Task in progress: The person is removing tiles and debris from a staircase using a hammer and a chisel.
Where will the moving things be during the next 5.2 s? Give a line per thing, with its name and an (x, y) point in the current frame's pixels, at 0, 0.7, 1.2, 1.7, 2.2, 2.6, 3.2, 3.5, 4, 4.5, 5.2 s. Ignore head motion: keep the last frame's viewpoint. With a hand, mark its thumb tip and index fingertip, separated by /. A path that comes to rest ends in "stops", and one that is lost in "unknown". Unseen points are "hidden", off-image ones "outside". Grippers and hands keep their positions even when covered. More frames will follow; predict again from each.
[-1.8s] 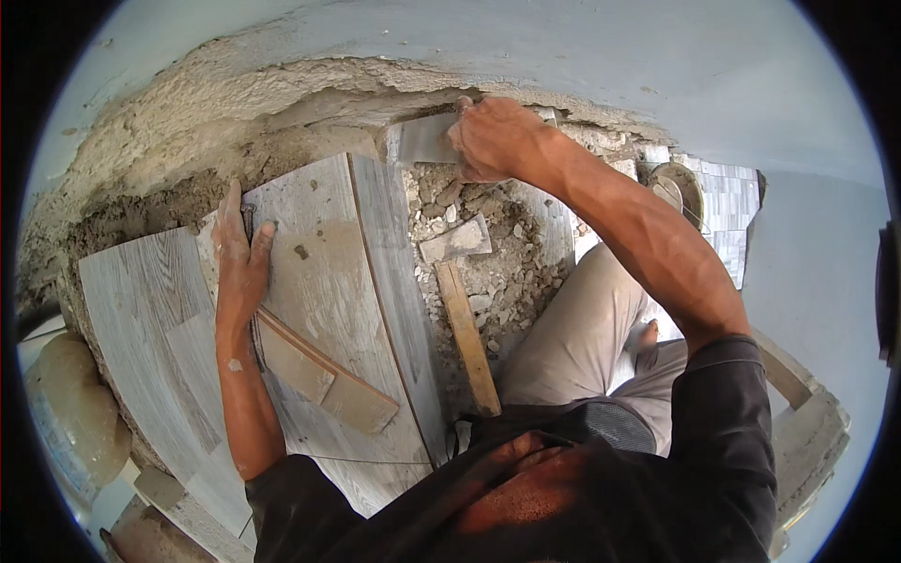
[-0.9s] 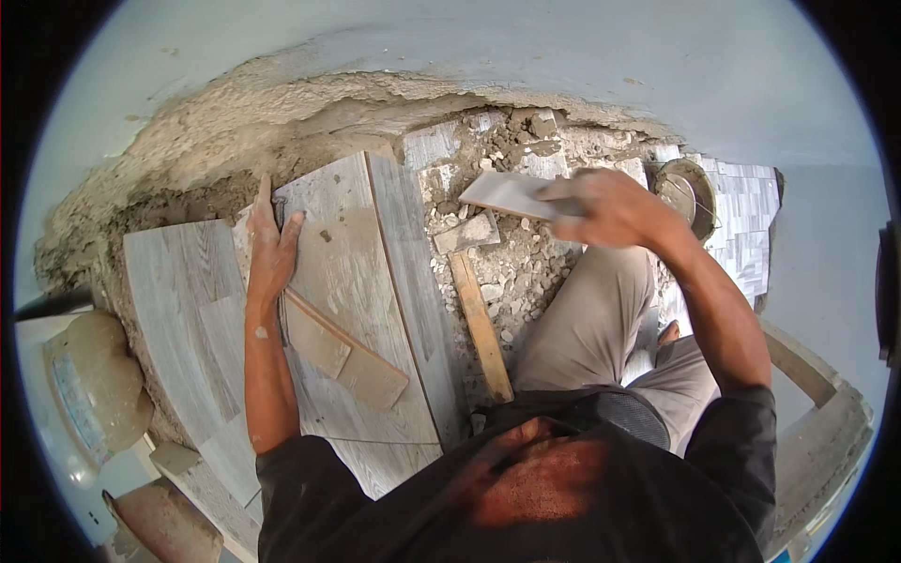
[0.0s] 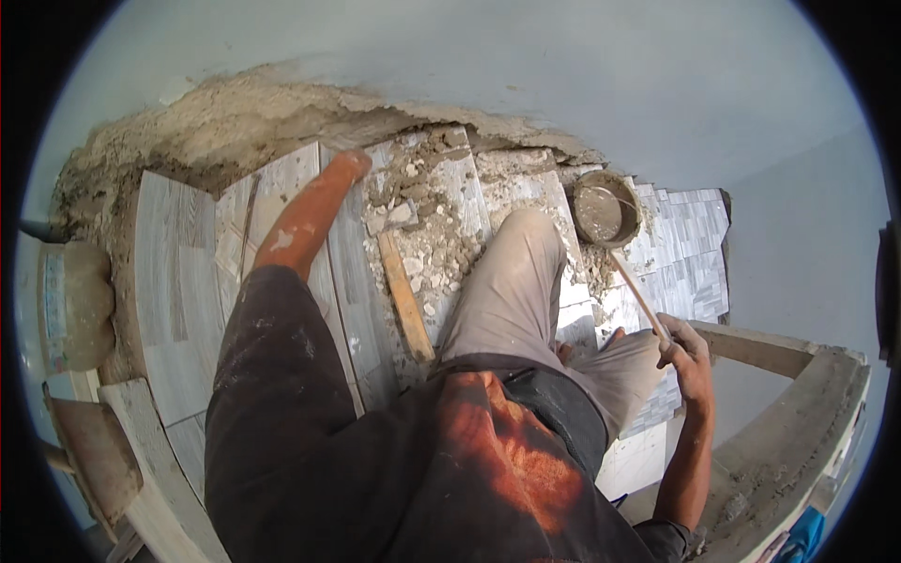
small grey wood-look tile piece: (639, 296) (607, 275) (555, 250) (418, 248) (425, 240) (425, 248) stops
wooden-handled hatchet hammer: (401, 287) (401, 287) (401, 287) (401, 287) (401, 287) (404, 280) (410, 255) (455, 267) (577, 183) (592, 167) (579, 199)
ribbed steel rod chisel: hidden hidden hidden hidden hidden hidden hidden (280, 122) (509, 227) (394, 110) (378, 109)
left hand: (355, 170)/(354, 170) (342, 145)/(339, 140) (342, 141)/(332, 143) (346, 136)/(327, 145) (341, 134)/(328, 142) (340, 126)/(336, 132) (260, 197)/(248, 199) (282, 132)/(292, 118) (493, 244)/(508, 241) (378, 139)/(378, 133) (352, 137)/(356, 114)
right hand: (663, 346)/(659, 320) (657, 304)/(613, 288) (601, 266)/(565, 260) (443, 286)/(438, 247) (423, 290)/(440, 245) (416, 333)/(411, 283) (447, 301)/(420, 256) (476, 324)/(458, 281) (537, 215)/(560, 187) (546, 193)/(575, 166) (546, 230)/(562, 211)

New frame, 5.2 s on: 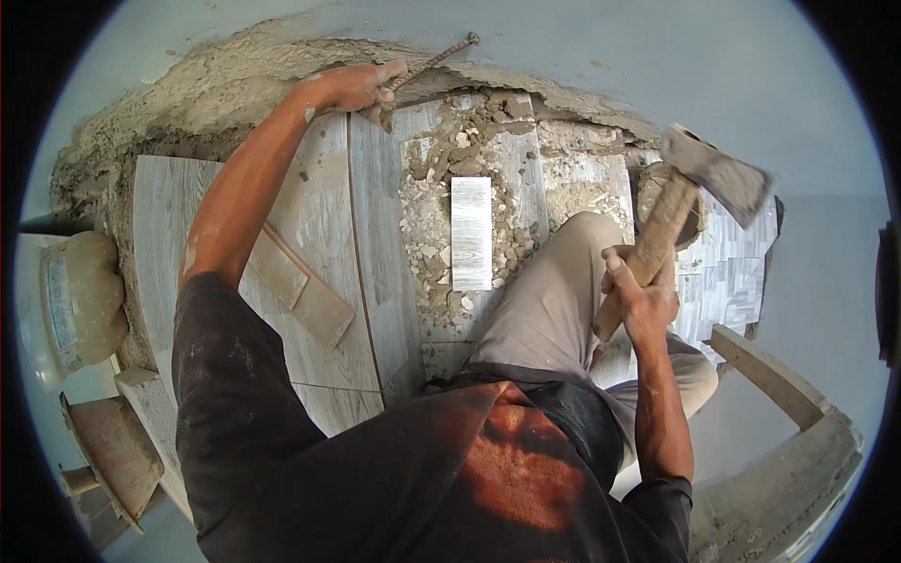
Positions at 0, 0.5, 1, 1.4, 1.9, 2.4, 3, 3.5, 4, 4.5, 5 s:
wooden-handled hatchet hammer: (662, 232) (540, 148) (511, 151) (516, 147) (598, 191) (569, 178) (526, 134) (524, 138) (524, 141) (517, 147) (549, 164)
ribbed steel rod chisel: (427, 65) (430, 69) (423, 71) (418, 76) (419, 59) (435, 75) (429, 72) (424, 74) (417, 76) (417, 77) (409, 88)
left hand: (392, 96)/(399, 68) (396, 99)/(403, 74) (392, 99)/(400, 74) (385, 101)/(395, 73) (398, 92)/(397, 74) (406, 101)/(411, 78) (400, 101)/(405, 78) (395, 102)/(401, 78) (390, 103)/(397, 79) (391, 105)/(397, 81) (392, 113)/(399, 91)
right hand: (616, 257)/(637, 233) (532, 144)/(561, 116) (524, 137)/(554, 107) (504, 149)/(521, 111) (595, 183)/(614, 146) (563, 175)/(585, 137) (518, 138)/(550, 102) (514, 141)/(541, 106) (510, 141)/(537, 107) (505, 142)/(535, 107) (543, 150)/(564, 114)

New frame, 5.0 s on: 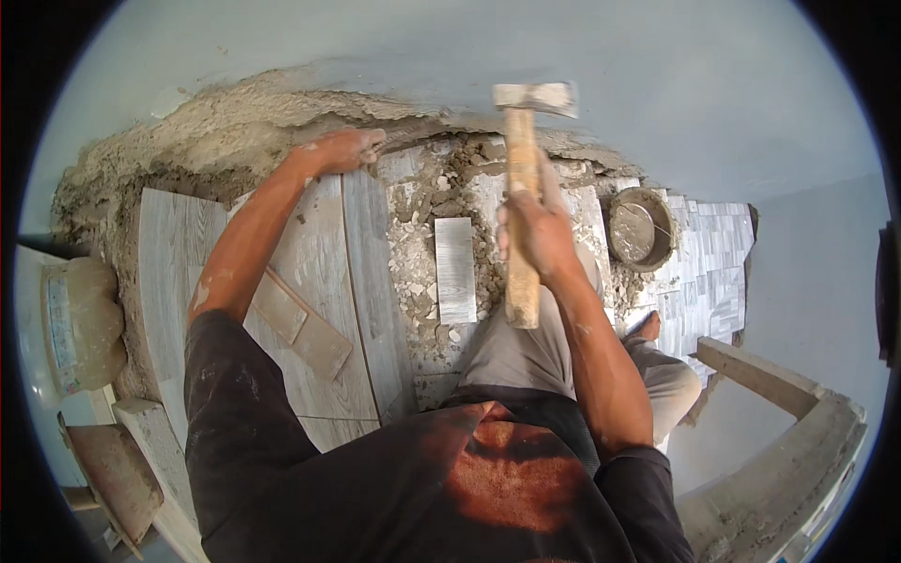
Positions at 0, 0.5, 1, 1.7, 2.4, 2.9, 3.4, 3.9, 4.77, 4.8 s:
wooden-handled hatchet hammer: (522, 200) (564, 237) (511, 208) (533, 219) (507, 199) (520, 210) (553, 235) (491, 199) (544, 227) (541, 226)
ribbed steel rod chisel: (394, 134) (408, 110) (406, 119) (413, 142) (415, 127) (416, 143) (417, 129) (413, 137) (397, 110) (398, 110)
left hand: (379, 158)/(384, 136) (379, 141)/(381, 121) (380, 145)/(381, 124) (382, 155)/(394, 133) (386, 156)/(394, 128) (382, 164)/(397, 140) (386, 156)/(398, 129) (383, 162)/(396, 136) (373, 144)/(377, 117) (373, 145)/(378, 118)
right hand: (517, 188)/(534, 153) (559, 235)/(575, 197) (507, 208)/(530, 169) (526, 221)/(549, 181) (494, 199)/(526, 163) (515, 206)/(534, 167) (548, 237)/(569, 197) (487, 193)/(509, 159) (539, 227)/(559, 184) (535, 226)/(555, 184)

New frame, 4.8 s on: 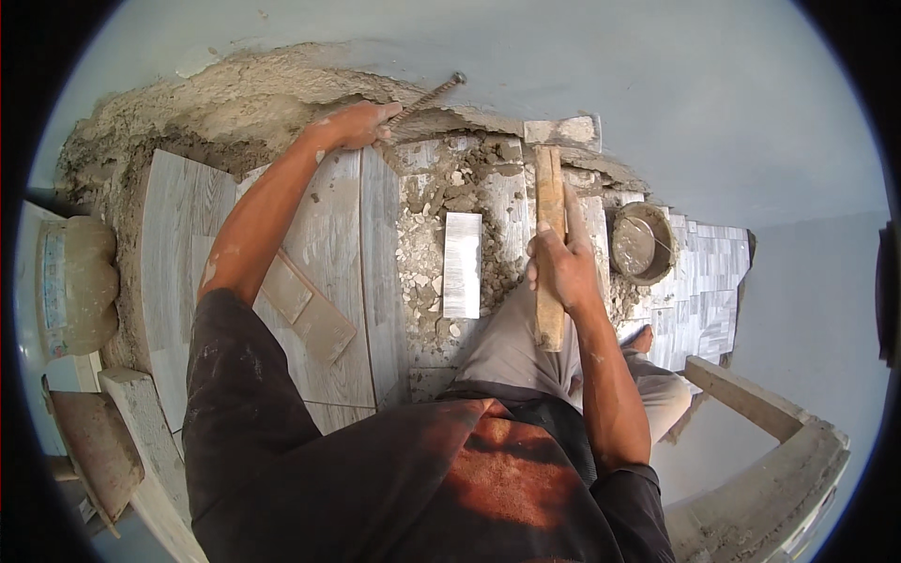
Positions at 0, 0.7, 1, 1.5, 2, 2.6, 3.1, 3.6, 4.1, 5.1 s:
wooden-handled hatchet hammer: (550, 229) (538, 223) (534, 219) (536, 190) (531, 186) (520, 183) (564, 209) (532, 208) (534, 171) (577, 212)
ribbed steel rod chisel: (418, 103) (422, 115) (427, 107) (429, 108) (434, 112) (420, 116) (423, 109) (416, 100) (426, 100) (420, 138)
left hand: (390, 134)/(396, 109) (393, 136)/(400, 115) (398, 133)/(403, 116) (398, 136)/(403, 125) (401, 138)/(402, 125) (395, 137)/(394, 125) (391, 136)/(392, 124) (395, 133)/(395, 115) (396, 132)/(397, 118) (385, 145)/(391, 135)
right hand: (545, 229)/(568, 190) (530, 223)/(556, 183) (528, 223)/(553, 182) (523, 188)/(560, 152) (517, 184)/(555, 149) (506, 184)/(533, 149) (554, 208)/(580, 168) (525, 210)/(552, 169) (519, 174)/(557, 136) (566, 216)/(590, 174)

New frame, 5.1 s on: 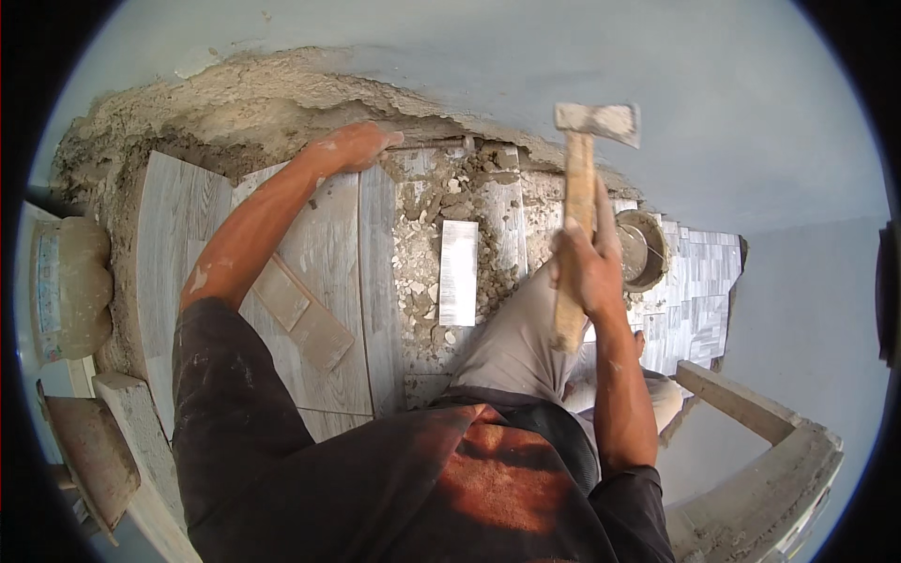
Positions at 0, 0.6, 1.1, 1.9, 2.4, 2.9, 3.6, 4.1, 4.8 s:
wooden-handled hatchet hammer: (577, 222) (599, 270) (595, 282) (462, 338) (499, 209) (453, 173) (433, 170) (436, 170) (438, 185)
ribbed steel rod chisel: (422, 144) (426, 116) (428, 147) (427, 127) (421, 120) (423, 256) stops
left hand: (387, 149)/(393, 139) (396, 138)/(398, 118) (397, 153)/(405, 132) (393, 132)/(388, 122) (379, 139)/(374, 131) (374, 243)/(381, 226) stops
right hand: (567, 226)/(591, 185) (594, 279)/(614, 241) (596, 295)/(618, 254) (466, 351)/(462, 310) (503, 239)/(515, 203) (480, 179)/(476, 160) (469, 169)/(459, 149) (473, 177)/(465, 160) (474, 180)/(465, 170)

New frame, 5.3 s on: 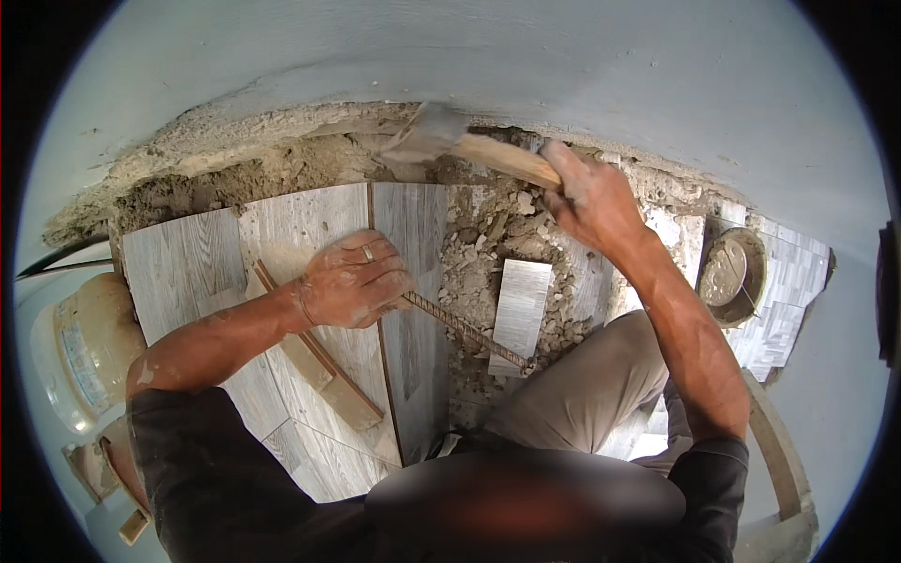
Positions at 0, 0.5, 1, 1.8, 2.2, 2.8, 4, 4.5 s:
wooden-handled hatchet hammer: (514, 162) (516, 179) (539, 192) (513, 395) (513, 419) (527, 419) stops
ribbed steel rod chisel: (459, 325) (460, 320) (460, 315) (467, 223) (488, 227) (682, 427) (687, 449) (693, 447)
right hand: (559, 185)/(545, 161) (553, 194)/(528, 161) (566, 211)/(557, 187) (495, 408)/(506, 394) (504, 415)/(526, 394) (715, 455)/(717, 435) (709, 484)/(712, 475) (714, 484)/(717, 474)

